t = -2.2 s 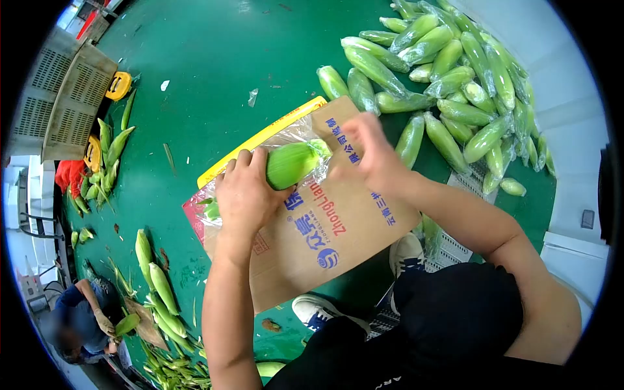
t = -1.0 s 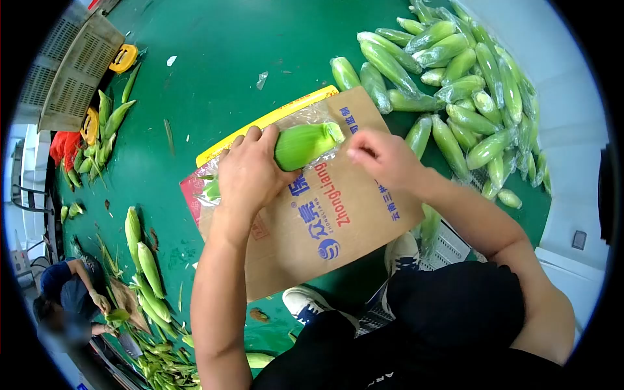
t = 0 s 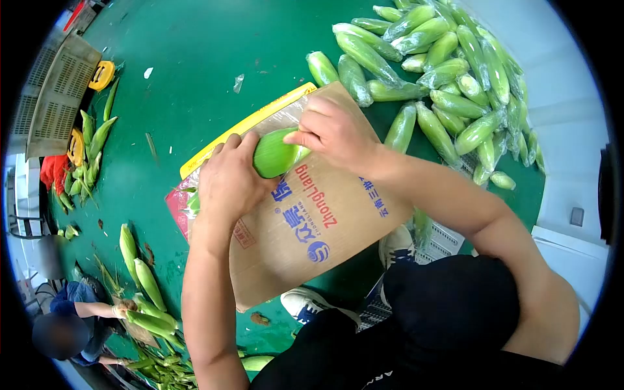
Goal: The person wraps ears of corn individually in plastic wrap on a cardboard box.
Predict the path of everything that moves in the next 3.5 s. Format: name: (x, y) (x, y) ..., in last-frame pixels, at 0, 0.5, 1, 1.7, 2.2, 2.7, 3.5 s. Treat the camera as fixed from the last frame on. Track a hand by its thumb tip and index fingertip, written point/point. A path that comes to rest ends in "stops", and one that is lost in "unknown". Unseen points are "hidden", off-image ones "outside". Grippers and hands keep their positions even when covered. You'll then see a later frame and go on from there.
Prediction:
green ear of corn: (258, 161) (250, 161) (238, 164) (236, 166) (267, 202) (265, 181) (330, 305)
left hand: (271, 178)/(256, 143) (268, 182)/(243, 142) (192, 223)/(188, 222) (196, 120)/(176, 109) (260, 215)/(239, 187) (258, 216)/(239, 164) (308, 323)/(321, 292)
right hand: (291, 143)/(304, 132) (289, 168)/(265, 125) (287, 166)/(265, 128) (253, 191)/(223, 151) (256, 229)/(253, 193) (233, 138)/(224, 121) (245, 193)/(214, 187)

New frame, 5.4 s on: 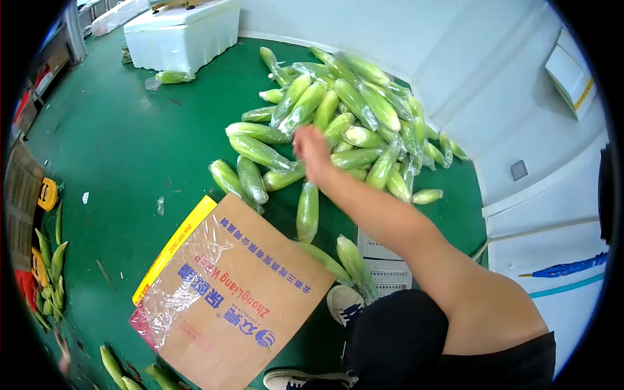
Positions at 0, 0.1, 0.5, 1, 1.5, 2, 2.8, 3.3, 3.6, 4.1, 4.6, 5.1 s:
green ear of corn: hidden hidden (177, 267) (181, 274) (182, 259) (230, 308) (227, 306) (292, 386) (240, 379) (222, 320) (279, 79) (279, 79)
green ear of corn: hidden hidden hidden hidden outside outside outside outside outside outside (181, 383) (183, 273)

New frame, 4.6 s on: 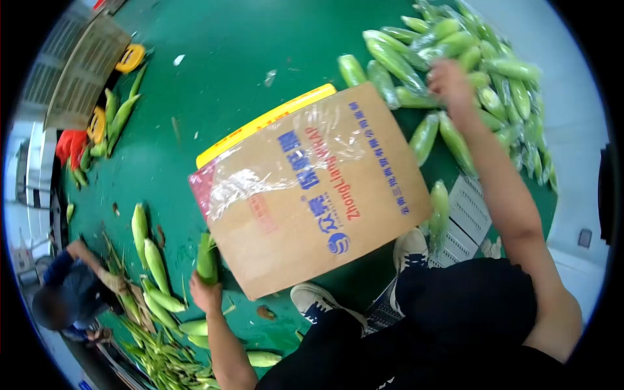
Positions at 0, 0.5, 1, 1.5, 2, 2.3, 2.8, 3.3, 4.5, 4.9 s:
green ear of corn: (207, 261) (290, 137) (269, 144) (266, 143) (272, 165) (270, 131) (275, 161) (300, 208) (367, 198) (432, 154)
left hand: (218, 287)/(195, 270) (269, 169)/(263, 127) (256, 174)/(233, 142) (193, 205)/(196, 203) (234, 130)/(219, 131) (266, 158)/(242, 119) (231, 140)/(216, 141) (313, 216)/(266, 190) (383, 297)/(386, 307) (341, 243)/(348, 204)
right hand: (436, 75)/(429, 71) (373, 124)/(373, 136) (304, 154)/(288, 116) (313, 154)/(290, 113) (282, 154)/(284, 106) (296, 151)/(279, 113) (306, 178)/(290, 127) (321, 230)/(307, 185) (327, 133)/(286, 172) (377, 154)/(356, 144)

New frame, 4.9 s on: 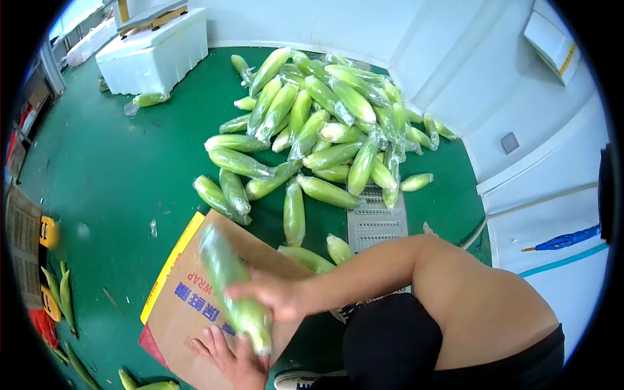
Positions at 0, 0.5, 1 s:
green ear of corn: (236, 290) (333, 58) hidden
left hand: (261, 346)/(236, 326) (252, 350)/(226, 335) (232, 362)/(211, 352)
right hand: (224, 289)/(217, 280) (272, 156)/(271, 154) (214, 257)/(198, 241)

